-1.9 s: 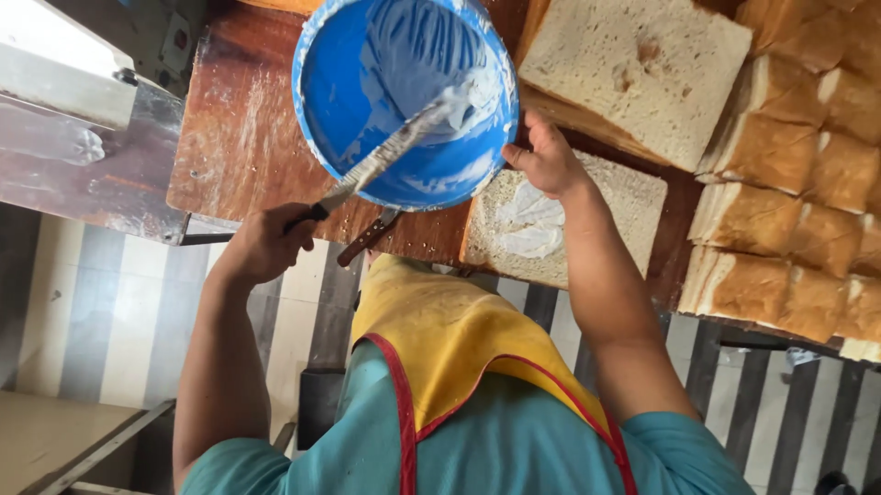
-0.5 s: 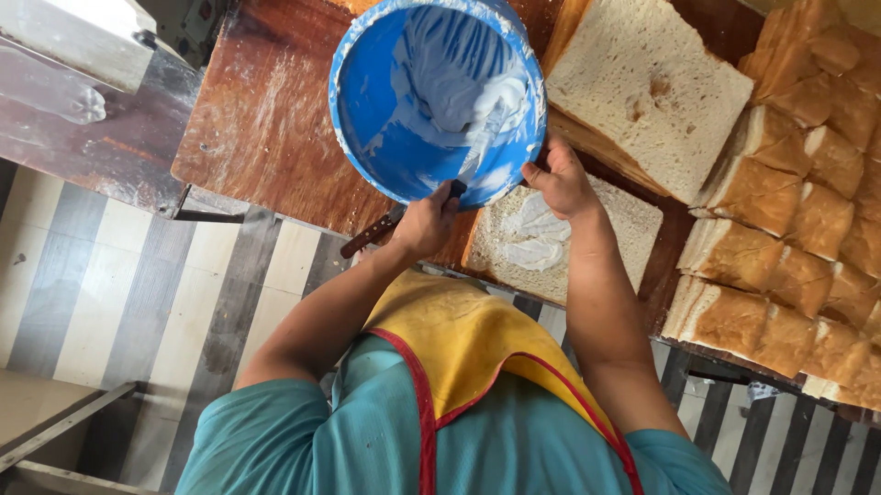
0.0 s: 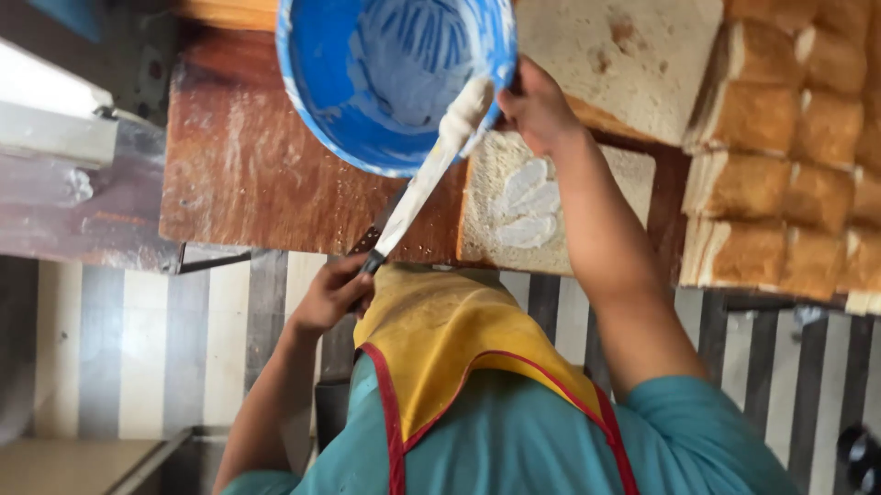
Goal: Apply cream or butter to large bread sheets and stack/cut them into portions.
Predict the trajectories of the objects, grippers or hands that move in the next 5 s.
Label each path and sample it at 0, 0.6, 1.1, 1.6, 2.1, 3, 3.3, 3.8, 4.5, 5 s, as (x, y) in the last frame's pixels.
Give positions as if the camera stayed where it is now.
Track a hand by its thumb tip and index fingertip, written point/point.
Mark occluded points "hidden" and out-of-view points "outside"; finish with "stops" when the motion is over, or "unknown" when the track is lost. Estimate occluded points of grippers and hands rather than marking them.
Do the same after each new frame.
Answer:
blue plastic bucket: (396, 66) (419, 41) (362, 107) stops
black-handled spreading spatula: (417, 195) (455, 221) (463, 229) (468, 219) (527, 216) (513, 261) (496, 291) (484, 235) (527, 260) (506, 195)
left hand: (371, 273)/(384, 263) (396, 274)/(417, 246) (415, 275)/(415, 255) (453, 282)/(447, 263) (509, 266)/(503, 247) (471, 300)/(473, 283) (448, 323)/(453, 305) (455, 287)/(454, 267) (483, 299)/(483, 279) (491, 249)/(486, 228)
right hand: (498, 92)/(496, 59) (499, 75)/(493, 78) (570, 195)/(576, 190) (557, 292)/(590, 232) (544, 284)/(585, 241) (578, 276)/(554, 270) (595, 278)/(557, 269) (558, 272)/(552, 268) (590, 268)/(558, 262) (580, 270)/(559, 264)

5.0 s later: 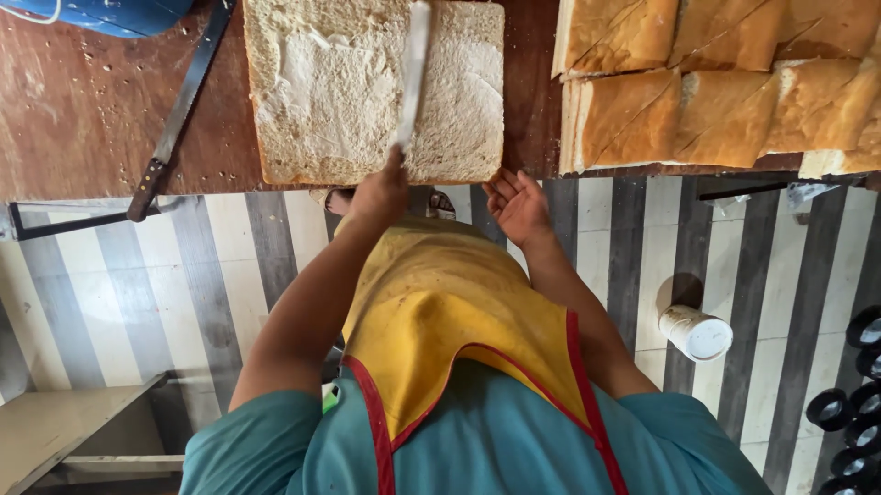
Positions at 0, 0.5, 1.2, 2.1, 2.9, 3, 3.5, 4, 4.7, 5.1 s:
blue plastic bucket: (103, 14) (103, 14) (103, 14) (103, 14) (103, 14) (103, 14) (103, 14) outside (17, 19) outside
black-handled spreading spatula: (410, 96) (465, 133) (236, 88) (326, 149) (336, 180) (296, 202) (79, 167) outside (168, 84) (232, 132)
left hand: (404, 165)/(399, 142) (430, 182)/(429, 161) (253, 145)/(240, 134) (300, 221)/(291, 200) (309, 239)/(308, 224) (277, 263)/(272, 249) (133, 258)/(140, 250) outside (181, 184)/(178, 154) (184, 251)/(196, 218)
right hand: (521, 170)/(499, 168) (501, 169)/(495, 165) (498, 169)/(495, 161) (497, 171)/(495, 163) (521, 163)/(517, 158) (525, 162)/(523, 155) (351, 9)/outside (180, 20)/outside (191, 52)/(206, 29) outside

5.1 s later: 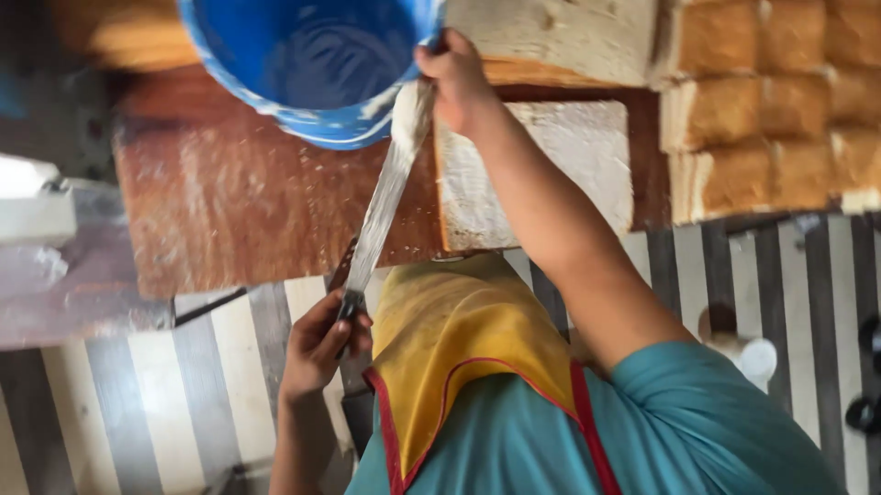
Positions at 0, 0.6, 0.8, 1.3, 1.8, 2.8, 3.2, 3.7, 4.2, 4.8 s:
blue plastic bucket: (314, 55) (259, 136) stops
black-handled spreading spatula: (381, 213) (459, 230) (458, 248) (415, 234) (499, 246) (490, 261) (370, 264) (370, 239) (418, 240) (438, 190)
left hand: (344, 320)/(350, 290) (423, 292)/(423, 268) (419, 310)/(425, 287) (415, 296)/(408, 280) (478, 300)/(475, 283) (451, 309)/(460, 288) (378, 327)/(372, 313) (348, 296)/(347, 279) (377, 278)/(390, 255) (406, 244)/(412, 214)
right hand: (414, 56)/(413, 42) (605, 176)/(607, 171) (605, 200)/(609, 194) (561, 242)/(583, 203) (547, 241)/(560, 205) (568, 235)/(587, 206) (565, 240)/(584, 210) (561, 242)/(587, 208) stops

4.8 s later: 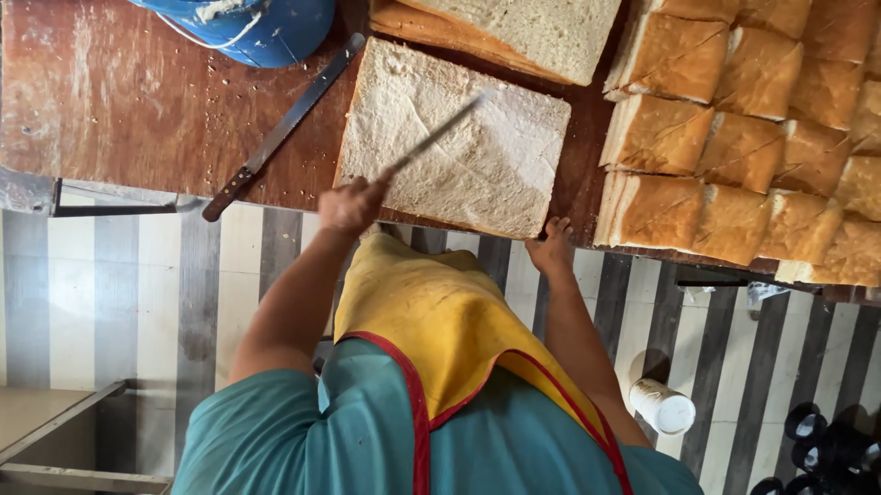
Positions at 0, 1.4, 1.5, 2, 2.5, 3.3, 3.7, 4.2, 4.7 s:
black-handled spreading spatula: (420, 147) (347, 111) (346, 107) (449, 216) (398, 121) (436, 145) (393, 121) (444, 135) (447, 146)
left hand: (375, 191)/(389, 163) (338, 173)/(327, 144) (335, 174)/(326, 147) (409, 259)/(411, 239) (373, 182)/(372, 180) (412, 197)/(412, 193) (372, 180)/(376, 169) (417, 172)/(421, 169) (425, 188)/(425, 176)

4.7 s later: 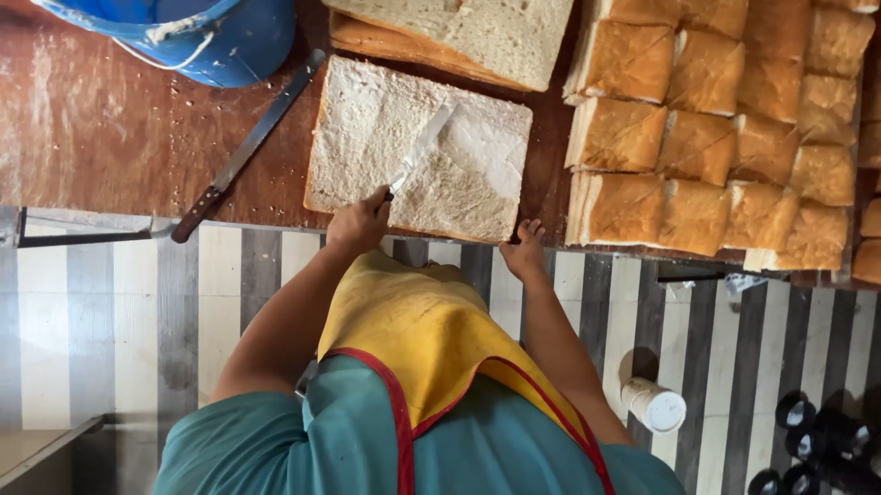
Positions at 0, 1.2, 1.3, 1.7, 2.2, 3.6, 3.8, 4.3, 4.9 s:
black-handled spreading spatula: (413, 161) (140, 17) (165, 14) (199, 11) stops
golden-crusted bread sheet: (461, 30) (461, 30) (461, 30) (461, 30) outside (458, 117) (447, 153) (444, 176) (430, 164)
left hand: (392, 204)/(391, 191) (148, 115)/(140, 80) (125, 77)/(115, 47) (170, 69)/(169, 33) (402, 61)/(401, 28) (365, 158)/(360, 143) (352, 189)/(347, 185) (351, 213)/(331, 194) (334, 222)/(312, 199)
right hand: (499, 243)/(526, 216) (523, 239)/(536, 223) (527, 236)/(543, 224) (538, 241)/(548, 205) (552, 152)/(572, 125) (568, 158)/(566, 161) (561, 198)/(544, 187) (532, 237)/(536, 225) (522, 235)/(522, 225)

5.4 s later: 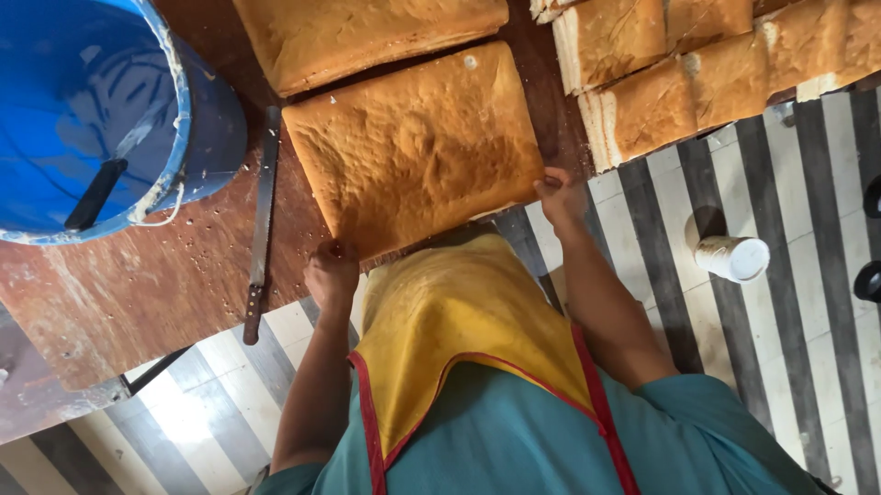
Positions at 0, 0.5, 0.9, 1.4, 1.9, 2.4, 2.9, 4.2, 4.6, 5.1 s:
golden-crusted bread sheet: (413, 148) (415, 145) (425, 146) (437, 169) (453, 169) (434, 163) (440, 147) (472, 188) (496, 195) (463, 167)
left hand: (347, 243)/(338, 245) (350, 232)/(327, 223) (347, 193)/(335, 198) (326, 145)/(313, 143) (337, 191)/(313, 172) (364, 272)/(350, 267) (339, 173)/(322, 171) (396, 253)/(380, 239) (434, 128)/(415, 101) (341, 237)/(341, 248)
right hand: (535, 183)/(546, 170) (482, 215)/(480, 185) (522, 147)/(543, 114) (523, 136)/(541, 106) (525, 129)/(538, 98) (536, 210)/(556, 183) (527, 129)/(554, 116) (567, 202)/(563, 183) (520, 304)/(499, 296) (429, 276)/(413, 282)

